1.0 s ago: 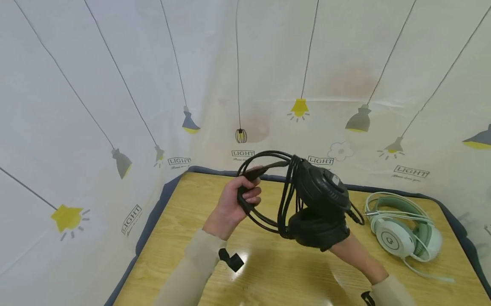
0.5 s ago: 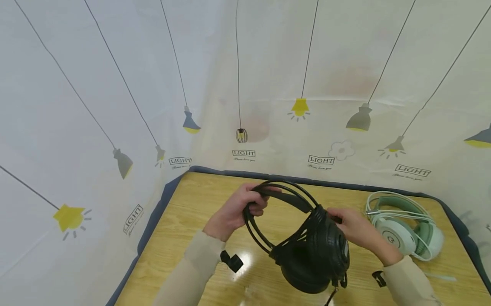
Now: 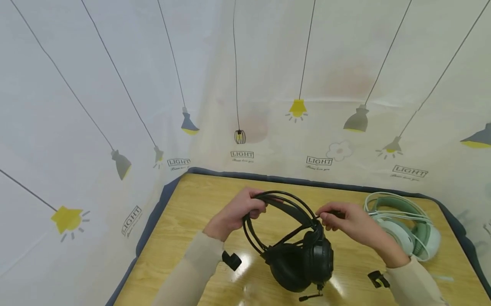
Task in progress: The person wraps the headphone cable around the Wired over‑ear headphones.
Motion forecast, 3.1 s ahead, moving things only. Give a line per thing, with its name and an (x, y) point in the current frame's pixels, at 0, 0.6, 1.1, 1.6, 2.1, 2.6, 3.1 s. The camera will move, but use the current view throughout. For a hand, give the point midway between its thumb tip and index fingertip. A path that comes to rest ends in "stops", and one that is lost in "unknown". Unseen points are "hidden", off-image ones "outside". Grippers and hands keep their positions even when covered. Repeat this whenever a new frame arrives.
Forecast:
black wired over-ear headphones: (296, 247) (291, 243) (290, 240) (295, 236) (295, 242) (304, 234) (318, 214)
left hand: (272, 202) (272, 203) (271, 201) (269, 199) (273, 202) (270, 194) (288, 204)
right hand: (316, 211) (312, 209) (311, 209) (301, 201) (299, 207) (315, 207) (336, 199)

